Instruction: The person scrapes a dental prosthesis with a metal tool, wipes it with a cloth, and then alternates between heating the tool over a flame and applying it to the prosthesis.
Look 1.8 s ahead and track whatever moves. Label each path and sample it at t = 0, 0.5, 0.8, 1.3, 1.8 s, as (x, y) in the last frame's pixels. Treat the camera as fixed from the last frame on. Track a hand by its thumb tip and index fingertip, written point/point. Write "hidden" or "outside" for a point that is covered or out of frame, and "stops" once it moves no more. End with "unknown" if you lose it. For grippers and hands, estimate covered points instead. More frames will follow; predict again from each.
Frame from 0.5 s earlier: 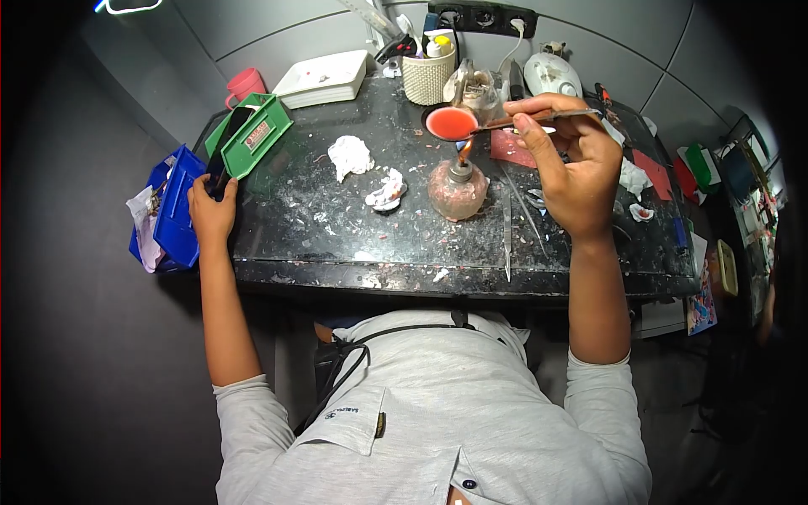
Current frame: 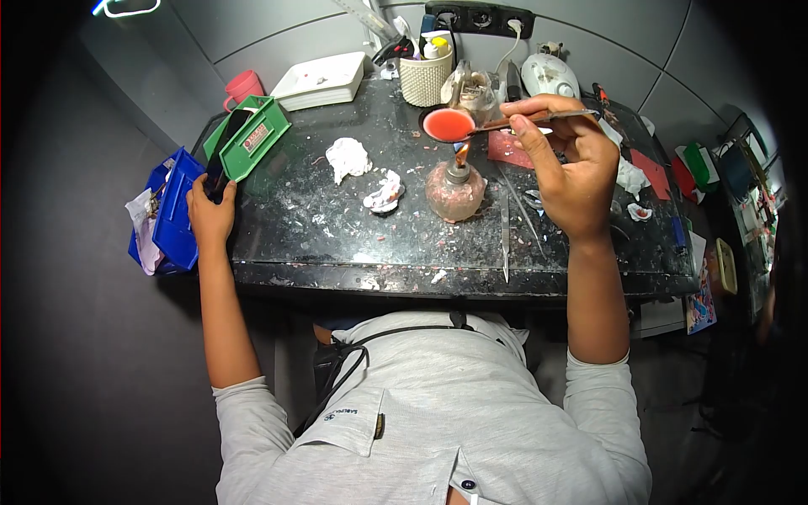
wax knife with wooden handle: (528, 120) (527, 119) (525, 119) (549, 106) (557, 129)
left hand: (232, 181)/(205, 175) (232, 182)/(202, 174) (232, 182)/(202, 174) (228, 171)/(199, 164) (369, 222)/(389, 156)
right hand: (522, 119)/(521, 112) (522, 119)/(521, 112) (522, 120)/(522, 111) (554, 104)/(554, 88) (575, 128)/(576, 115)

